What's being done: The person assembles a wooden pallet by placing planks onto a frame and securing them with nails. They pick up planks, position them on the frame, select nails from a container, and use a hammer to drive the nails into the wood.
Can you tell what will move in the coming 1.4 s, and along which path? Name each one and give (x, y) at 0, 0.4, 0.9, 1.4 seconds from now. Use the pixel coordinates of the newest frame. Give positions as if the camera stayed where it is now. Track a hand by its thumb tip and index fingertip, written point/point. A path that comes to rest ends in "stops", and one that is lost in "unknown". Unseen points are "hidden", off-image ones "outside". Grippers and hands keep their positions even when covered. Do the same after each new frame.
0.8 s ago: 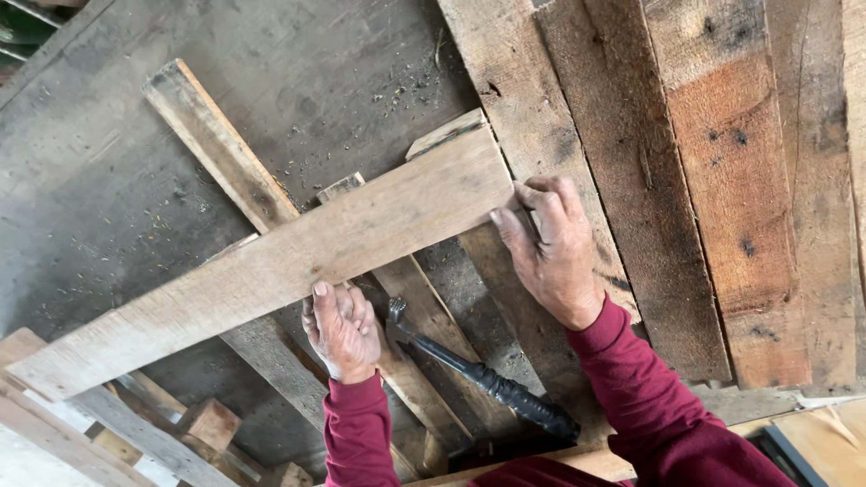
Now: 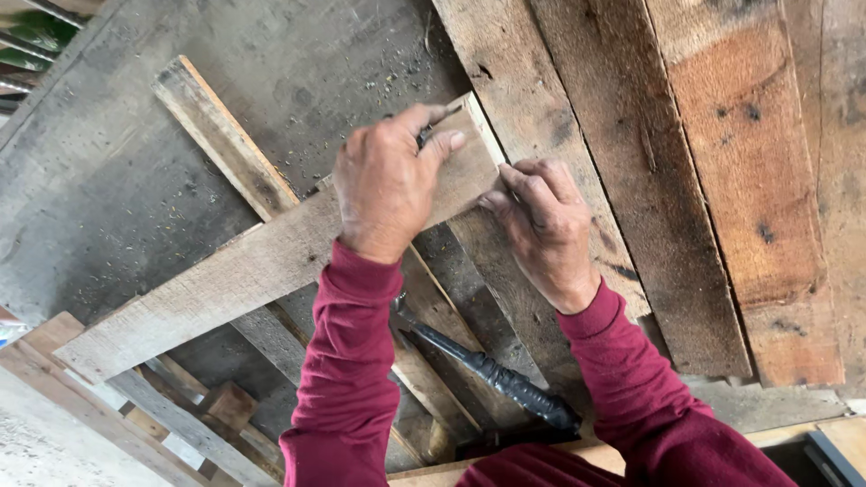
long pale wooden plank: (287, 253) (273, 256) (252, 245) (252, 245)
bunch of metal nails: (424, 137) (420, 118) (374, 143) (392, 242)
left hand: (460, 136)/(442, 120) (456, 122)/(442, 108) (389, 139)/(405, 142) (384, 232)/(386, 198)
right hand: (486, 197)/(501, 173) (481, 185)/(491, 164) (494, 231)/(494, 208) (498, 337)/(474, 298)

